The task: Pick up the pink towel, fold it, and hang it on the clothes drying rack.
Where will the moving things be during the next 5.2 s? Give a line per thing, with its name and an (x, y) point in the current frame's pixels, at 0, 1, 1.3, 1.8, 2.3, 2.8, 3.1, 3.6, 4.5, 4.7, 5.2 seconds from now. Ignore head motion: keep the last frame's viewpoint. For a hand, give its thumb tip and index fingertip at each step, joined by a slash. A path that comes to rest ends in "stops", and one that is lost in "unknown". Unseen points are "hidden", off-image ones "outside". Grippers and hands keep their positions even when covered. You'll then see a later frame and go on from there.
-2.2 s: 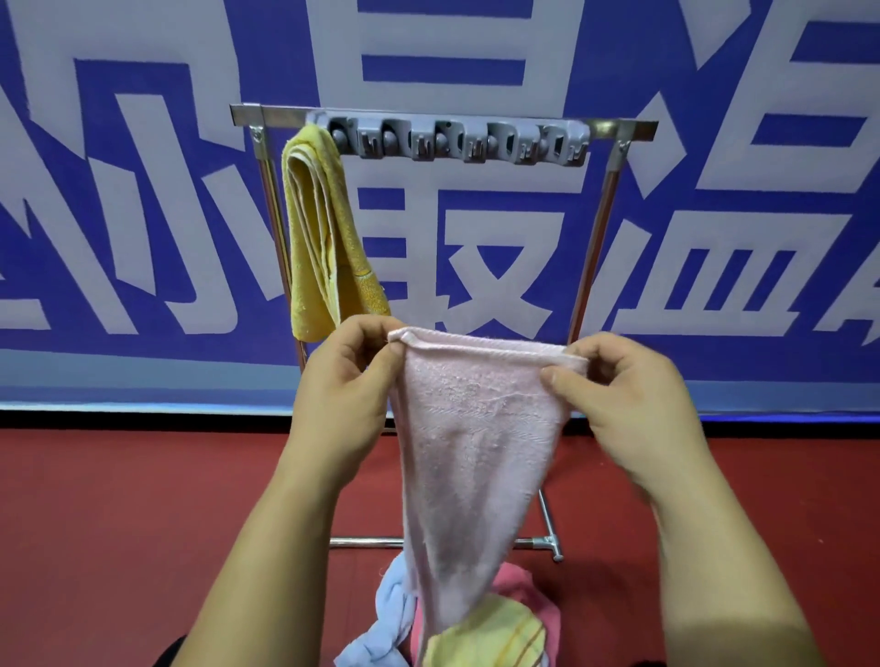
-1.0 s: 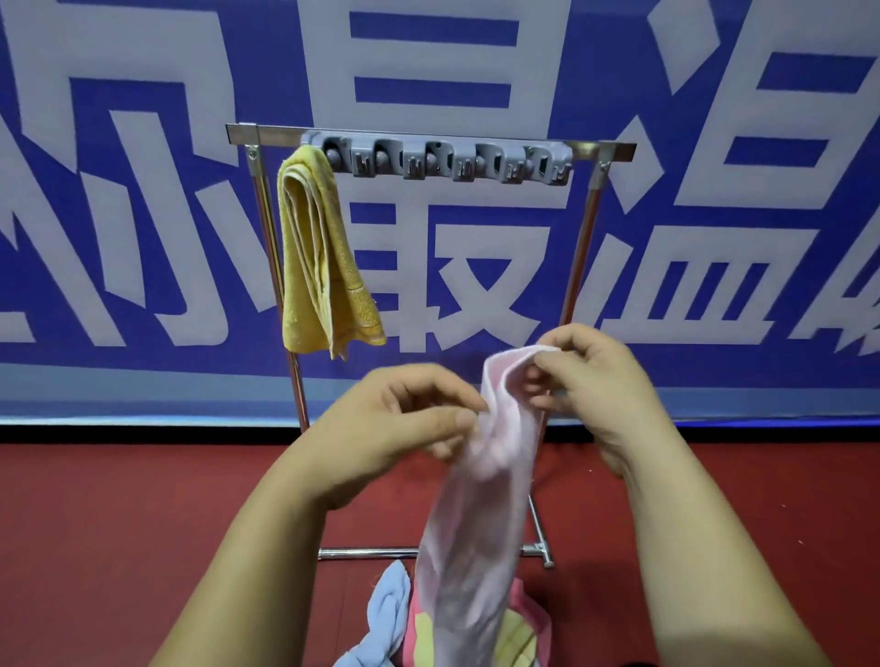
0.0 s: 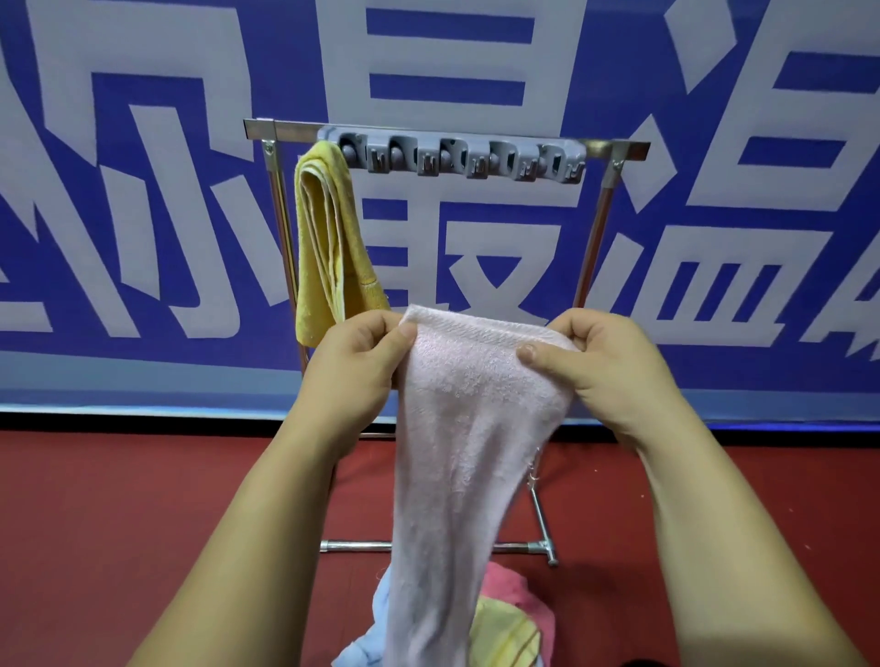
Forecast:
light pink towel: (457, 461) (479, 479) (469, 497) (472, 505) (478, 476) (463, 490) (466, 484) (490, 433) (445, 479) (431, 468) (413, 432)
left hand: (409, 323)/(421, 350) (410, 350)/(407, 385) (445, 363)/(449, 402) (471, 382)/(498, 386) (477, 393)/(472, 369) (470, 368)/(467, 374) (480, 410)/(487, 387) (467, 458)/(463, 443) (473, 411)/(478, 413) (441, 401)/(443, 391) (423, 397)/(430, 390)
right hand: (514, 349)/(540, 358) (526, 357)/(537, 367) (497, 368)/(501, 371) (486, 354)/(478, 361) (493, 368)/(486, 338) (514, 350)/(509, 340) (496, 346)/(498, 342) (592, 288)/(594, 282) (476, 377)/(464, 371) (438, 391)/(434, 388) (479, 338)/(479, 332)

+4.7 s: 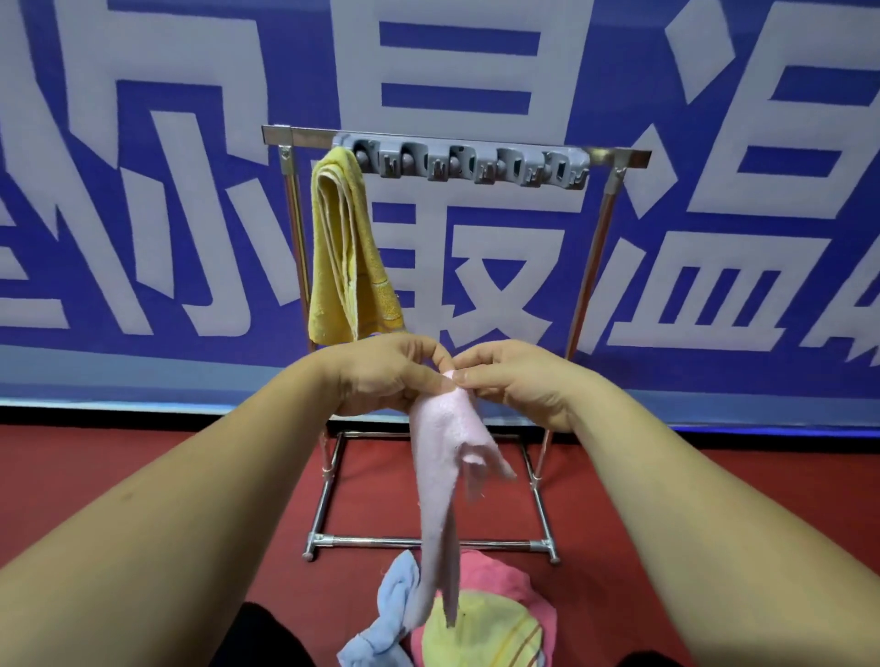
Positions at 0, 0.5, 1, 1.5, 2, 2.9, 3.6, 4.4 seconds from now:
light pink towel: (443, 454) (426, 418) (450, 367) (469, 358) (450, 446) (415, 434) (390, 275) (378, 189)
left hand: (453, 390)/(455, 381) (437, 386)/(443, 379) (454, 334)/(453, 343) (457, 332)/(471, 348) (487, 328)/(496, 337) (420, 317)/(419, 304) (394, 212)/(400, 199) (361, 136)/(377, 132)
right hand: (450, 381)/(446, 378) (490, 330)/(490, 324) (549, 305)/(554, 300) (577, 292)/(576, 289) (483, 317)/(470, 325) (451, 299)/(442, 282) (436, 186)/(434, 171) (408, 134)/(395, 137)

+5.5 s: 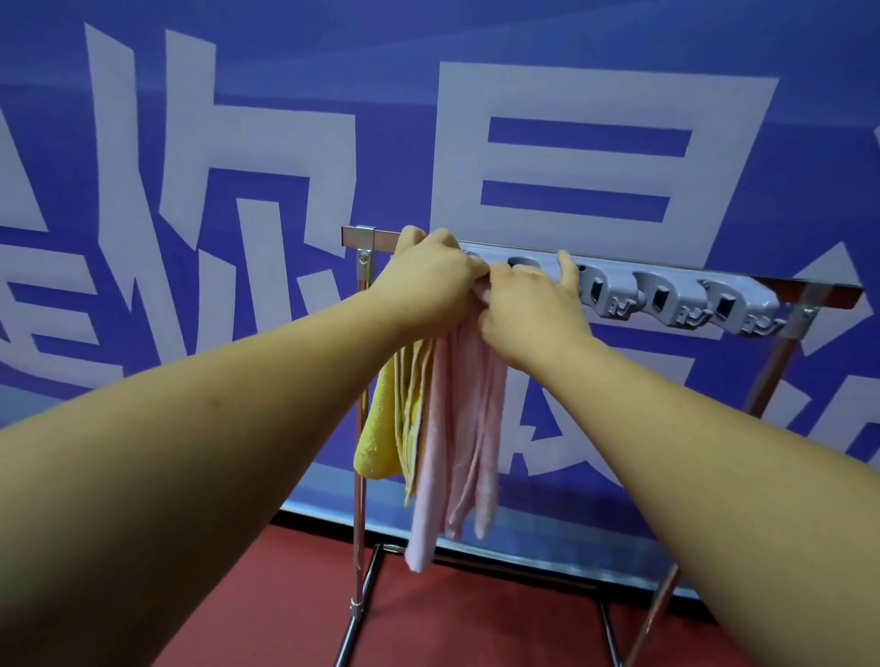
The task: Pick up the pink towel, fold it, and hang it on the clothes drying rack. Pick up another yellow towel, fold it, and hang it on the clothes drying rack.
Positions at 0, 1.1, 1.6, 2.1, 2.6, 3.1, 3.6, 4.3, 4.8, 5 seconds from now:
light pink towel: (461, 413) (460, 409) (505, 493) stops
left hand: (468, 278)/(475, 290) (492, 282)/(495, 274) (527, 285)/(489, 240) (689, 426)/(569, 284) (668, 624)/(563, 443) outside/(508, 593) outside outside outside outside
right hand: (494, 302)/(495, 287) (500, 327)/(499, 297) (519, 306)/(572, 239) (850, 408)/outside (795, 581)/(836, 467) (595, 638)/(630, 588) outside outside outside outside

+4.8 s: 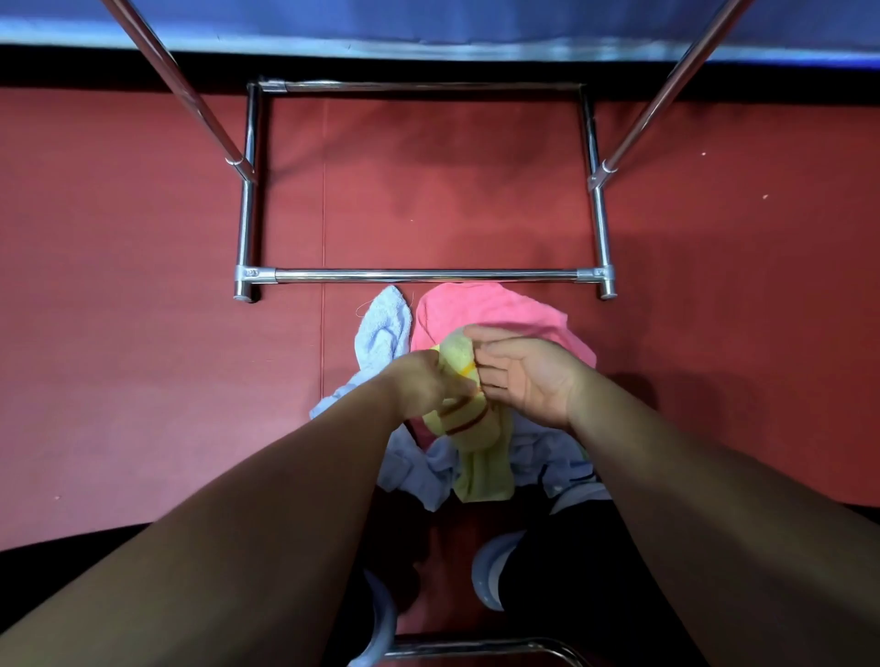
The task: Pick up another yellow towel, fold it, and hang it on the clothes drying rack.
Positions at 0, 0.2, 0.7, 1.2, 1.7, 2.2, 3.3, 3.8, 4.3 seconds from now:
yellow towel with red and orange stripes: (473, 419) (468, 402) (462, 405) (463, 406) (458, 406) (462, 404) hidden hidden hidden
left hand: (475, 382)/(453, 384) (447, 354)/(452, 349) (448, 342)/(448, 344) (459, 366)/(457, 350) (437, 335)/(437, 327) (445, 292)/(435, 289) unknown
right hand: (482, 353)/(460, 341) (511, 341)/(496, 339) (470, 349)/(463, 346) (477, 339)/(465, 336) (471, 358)/(463, 347) (487, 308)/(485, 307) unknown

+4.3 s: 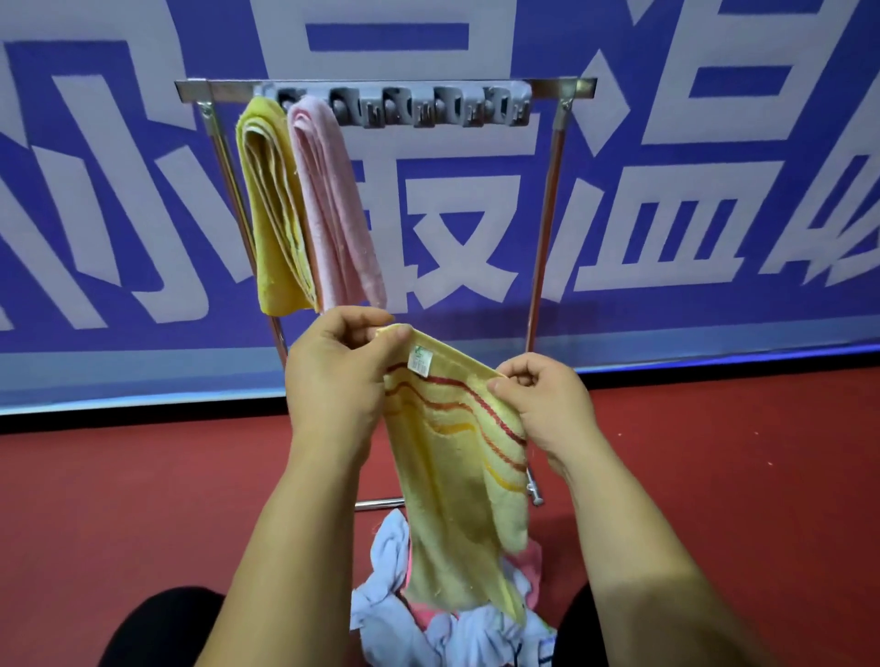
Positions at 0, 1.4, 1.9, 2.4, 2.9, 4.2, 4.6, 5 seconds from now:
yellow towel with red and orange stripes: (457, 468) (452, 475) (457, 459) (460, 474) (451, 498) (448, 511) stops
left hand: (407, 331)/(392, 321) (352, 357)/(343, 351) (336, 362)/(327, 351) (403, 375)/(394, 368) (435, 406)/(429, 396) (456, 417)/(446, 400) (447, 402)/(442, 392) (440, 401)/(434, 389)
right hand: (489, 383)/(495, 381) (545, 357)/(555, 337) (578, 338)/(580, 323) (508, 390)/(506, 373) (473, 410)/(464, 397) (471, 404)/(458, 391) (472, 408)/(457, 382) (446, 415)/(447, 389)

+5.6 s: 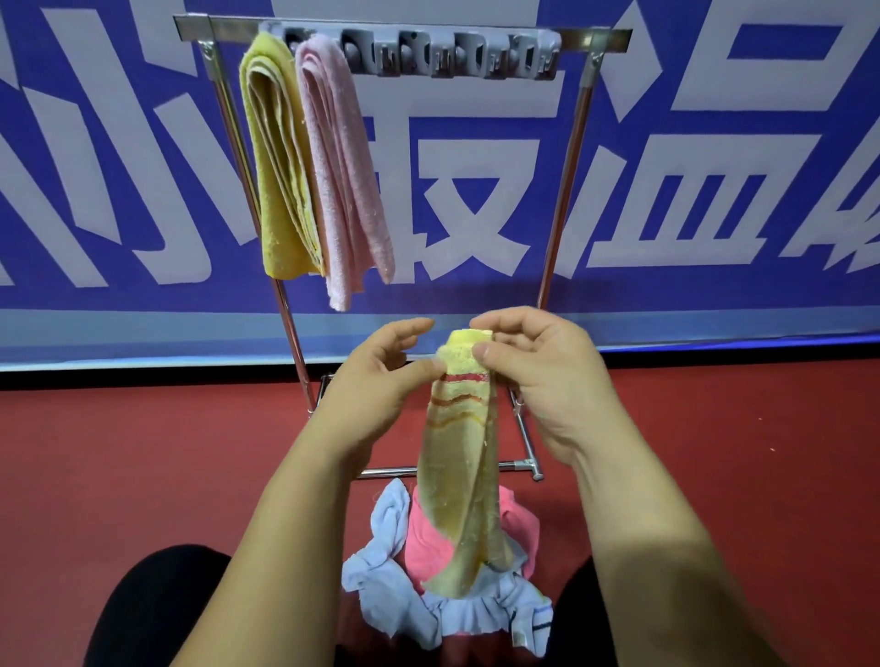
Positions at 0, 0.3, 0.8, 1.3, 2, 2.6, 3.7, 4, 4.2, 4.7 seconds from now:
yellow towel with red and orange stripes: (462, 461) (473, 437) (472, 451) (472, 420) (479, 451) (476, 447) (493, 439) (500, 432) (502, 426) (480, 427)
left hand: (451, 365)/(442, 329) (458, 373)/(426, 352) (441, 380)/(433, 352) (452, 333)/(478, 309) (482, 335)/(474, 322) (493, 341)/(475, 333) (503, 384)/(463, 383) (477, 387)/(441, 377) (456, 387)/(420, 374) (410, 323)/(387, 311)
right hand: (476, 352)/(473, 329) (505, 289)/(506, 263) (530, 285)/(529, 260) (510, 297)/(503, 277) (488, 326)/(482, 310) (498, 312)/(490, 294) (535, 296)/(528, 277) (549, 286)/(544, 266) (556, 284)/(552, 263) (558, 287)/(555, 266)

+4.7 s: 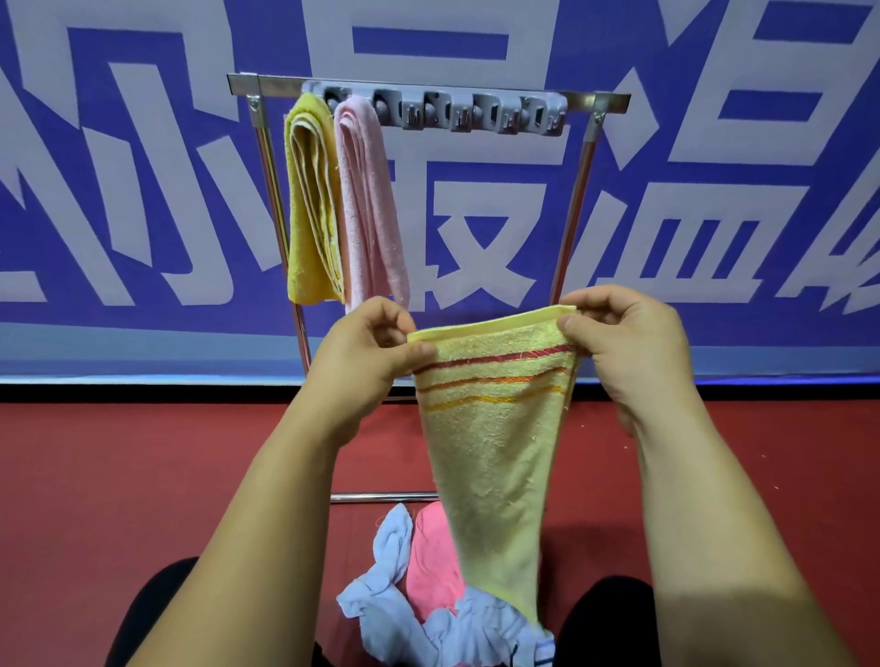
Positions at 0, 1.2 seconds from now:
yellow towel with red and orange stripes: (492, 447) (452, 436)
left hand: (431, 350)/(412, 338) (390, 332)/(382, 326)
right hand: (564, 321)/(562, 303) (504, 323)/(504, 303)

